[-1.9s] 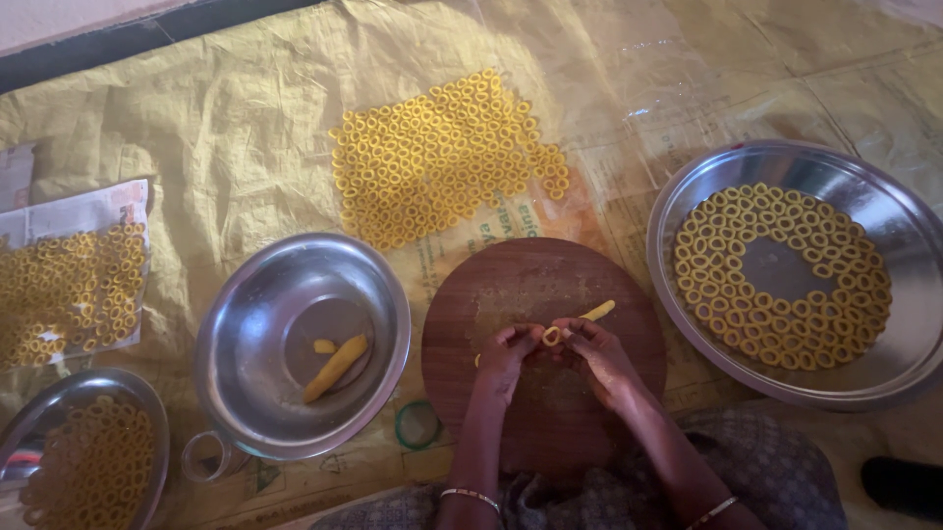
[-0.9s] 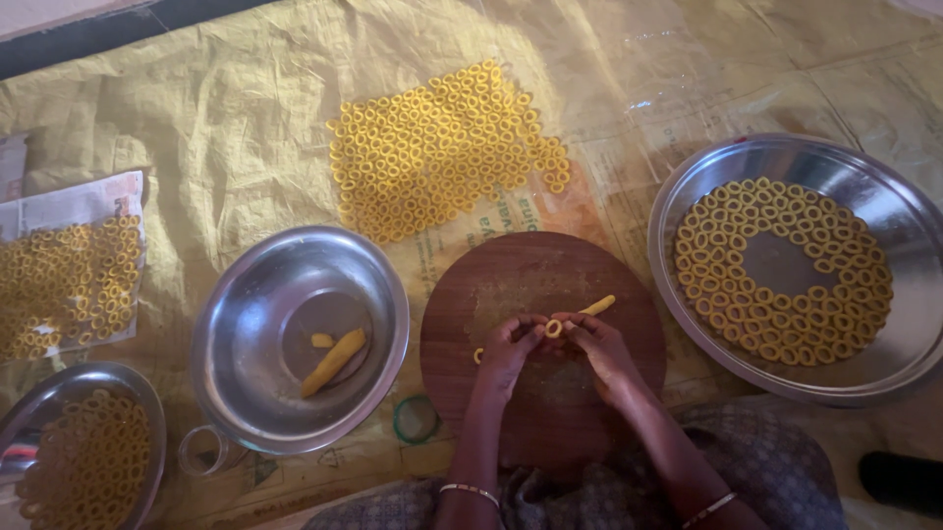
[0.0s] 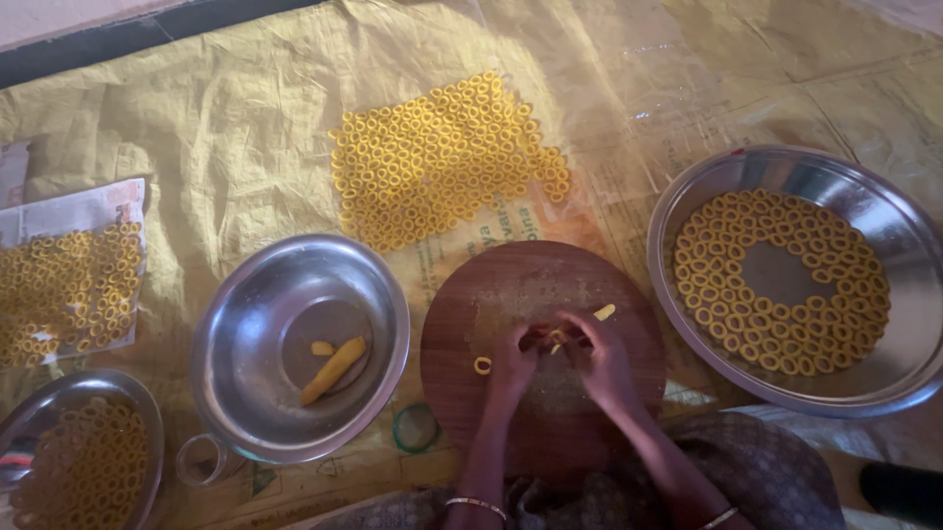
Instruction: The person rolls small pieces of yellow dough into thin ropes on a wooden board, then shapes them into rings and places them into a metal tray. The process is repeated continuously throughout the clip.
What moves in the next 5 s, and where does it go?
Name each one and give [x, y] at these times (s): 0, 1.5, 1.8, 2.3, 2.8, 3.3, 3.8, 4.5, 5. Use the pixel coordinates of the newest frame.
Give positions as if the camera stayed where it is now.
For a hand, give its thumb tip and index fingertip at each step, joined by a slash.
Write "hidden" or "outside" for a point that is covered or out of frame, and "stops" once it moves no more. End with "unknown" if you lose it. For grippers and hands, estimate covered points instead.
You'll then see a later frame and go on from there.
small yellow dough ring: [556, 339] [589, 310] [689, 298] [901, 307] [920, 312] [834, 312] [795, 306] stops
left hand: [543, 341]/[548, 322] [548, 334]/[546, 328] [621, 362]/[628, 353] [747, 335]/[707, 314] [672, 258]/[645, 231] [687, 263]/[691, 245] [550, 331]/[549, 303] [536, 314]/[539, 291] [533, 320]/[540, 292]
right hand: [562, 344]/[560, 317] [598, 321]/[601, 307] [697, 305]/[703, 292] [921, 316]/[915, 305] [935, 317]/[934, 311] [851, 314]/[853, 309] [809, 304]/[813, 298] [799, 309]/[805, 306] [794, 307]/[801, 307]

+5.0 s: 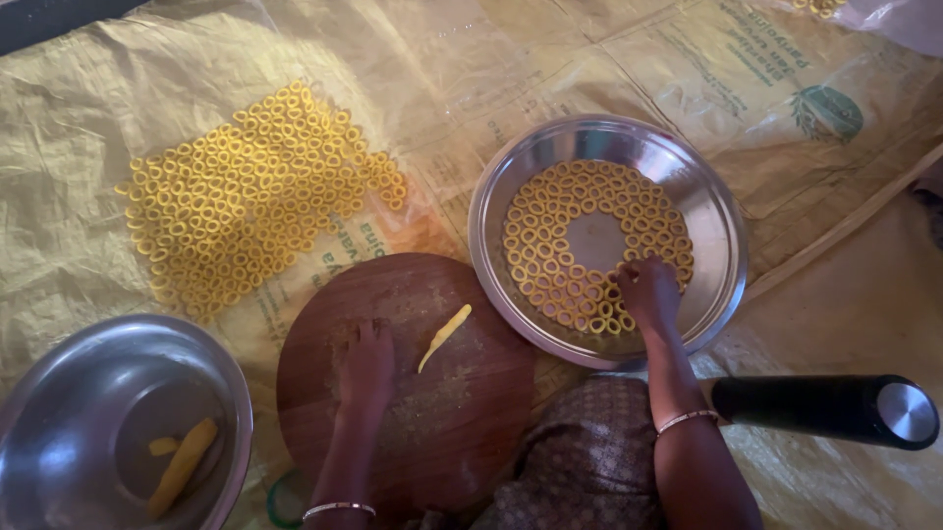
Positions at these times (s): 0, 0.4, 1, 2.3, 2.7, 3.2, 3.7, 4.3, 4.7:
small yellow dough ring: [360, 412] [360, 412] [360, 412] [360, 412] [360, 412] [360, 412] [360, 412] [422, 366] [429, 361]
left hand: [381, 357]/[382, 323] [384, 351]/[385, 324] [382, 357]/[383, 323] [380, 365]/[383, 329] [381, 360]/[385, 332] [357, 364]/[356, 350] [368, 410]/[365, 402] [416, 369]/[411, 362] [412, 365]/[417, 357]
right hand: [617, 273]/[623, 271] [620, 277]/[621, 272] [621, 273]/[623, 270] [633, 283]/[624, 276] [627, 288]/[617, 280] [602, 282]/[595, 273] [481, 360]/[470, 347] [442, 361]/[429, 358] [437, 352]/[432, 355]

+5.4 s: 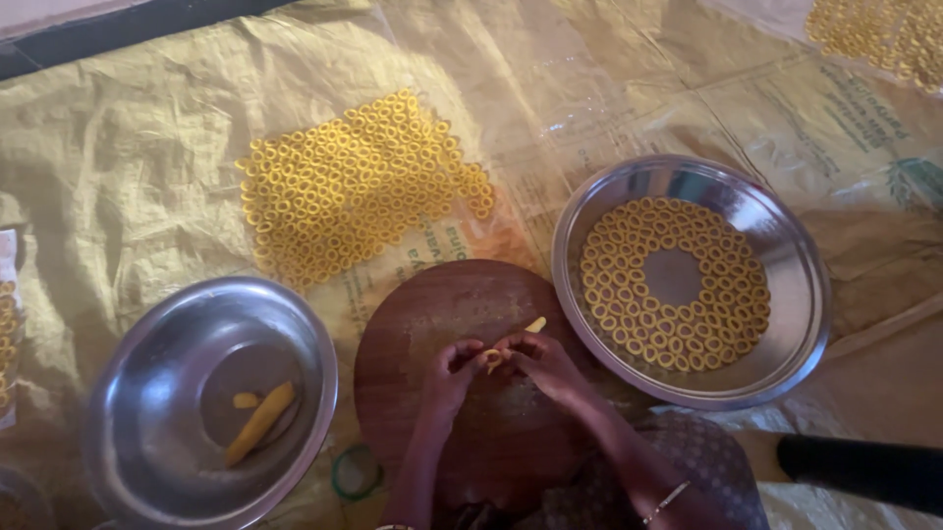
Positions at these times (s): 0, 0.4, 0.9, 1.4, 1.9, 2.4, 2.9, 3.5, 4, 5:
small yellow dough ring: [494, 358] [493, 358] [500, 359] [499, 358] [536, 317] [669, 268] stops
left hand: [483, 358]/[480, 347] [485, 357]/[481, 346] [490, 362]/[486, 341] [491, 359]/[486, 339] [482, 358]/[477, 342] [477, 384]/[469, 348] [482, 389]/[474, 344] stops
right hand: [506, 353]/[498, 353] [505, 354]/[499, 352] [509, 350]/[500, 350] [510, 350]/[497, 352] [546, 323]/[542, 311] [671, 273]/[674, 267] [671, 269]/[671, 265] [675, 270]/[670, 259] [675, 272]/[675, 264] [666, 274]/[679, 261]

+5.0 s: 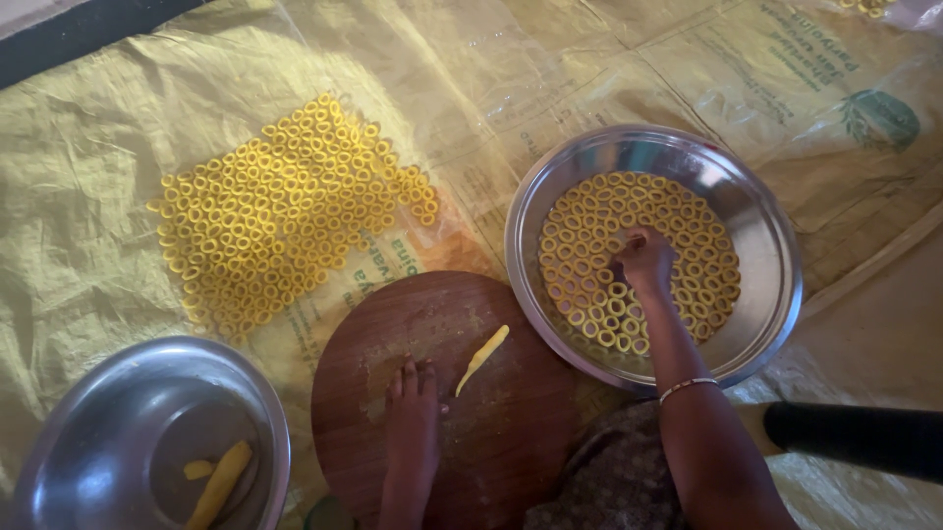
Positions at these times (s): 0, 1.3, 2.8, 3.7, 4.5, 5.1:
small yellow dough ring: [620, 240] [617, 242] [596, 239] stops
thin yellow dough rope: [482, 356] [482, 356] [435, 392] [416, 378] [419, 359] [424, 359]
left hand: [443, 408]/[428, 358] [442, 411]/[428, 361] [381, 421]/[369, 409] [392, 425]/[375, 398] [397, 429]/[378, 406] [400, 429]/[385, 410]
right hand: [619, 249]/[630, 233] [626, 248]/[626, 235] [461, 405]/[438, 377] [430, 401]/[418, 358] [413, 371]/[410, 326] [421, 371]/[413, 329]

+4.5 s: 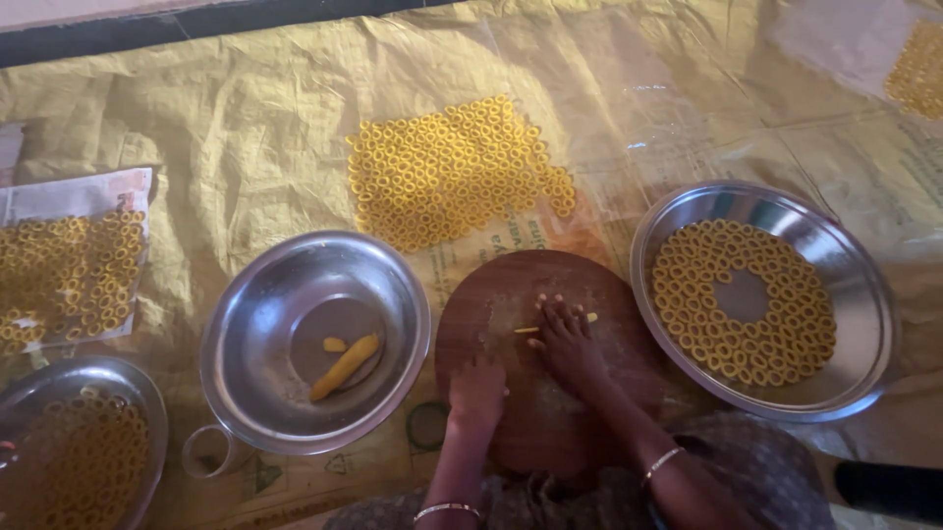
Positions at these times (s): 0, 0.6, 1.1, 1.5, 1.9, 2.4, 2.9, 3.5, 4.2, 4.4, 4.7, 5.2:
thin yellow dough rope: [558, 324] [559, 328] [562, 330] [564, 341] [568, 347] [568, 342] [571, 332] [568, 338] [573, 345] [564, 355] [580, 351] [591, 356]
left hand: [504, 391]/[492, 367] [505, 394]/[494, 374] [506, 394]/[500, 374] [506, 392]/[502, 375] [505, 395]/[498, 375] [506, 397]/[499, 375] [506, 398]/[500, 375] [505, 399]/[499, 374] [508, 395]/[501, 375] [504, 375]/[505, 368] [529, 363]/[530, 351] [534, 363]/[536, 354]
right hand: [533, 344]/[540, 306] [538, 347]/[541, 310] [541, 352]/[548, 313] [551, 377]/[555, 337] [555, 390]/[561, 347] [555, 377]/[561, 337] [552, 354]/[560, 316] [553, 363]/[566, 324] [578, 379]/[580, 343] [602, 370]/[599, 337] [586, 389]/[577, 368] [585, 384]/[579, 373]

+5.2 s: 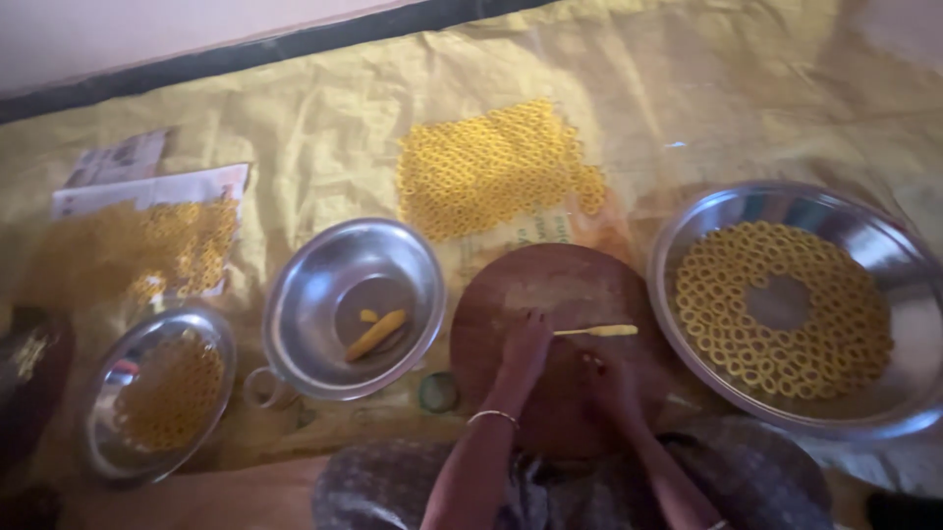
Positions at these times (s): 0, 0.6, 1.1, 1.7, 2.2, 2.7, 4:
thin yellow dough rope: [595, 331] [600, 331] [597, 327] [601, 325] [614, 325] stops
left hand: [541, 332]/[545, 324] [563, 346]/[561, 347] [564, 329]/[562, 343] [564, 331]/[566, 331] [567, 329]/[572, 331] [572, 329]/[575, 330] [564, 337]/[566, 334]
right hand: [586, 357]/[584, 347] [572, 366]/[574, 350] [580, 356]/[577, 349] [585, 339]/[586, 333] [583, 340]/[583, 333] [579, 340]/[578, 334] [574, 339]/[568, 325]

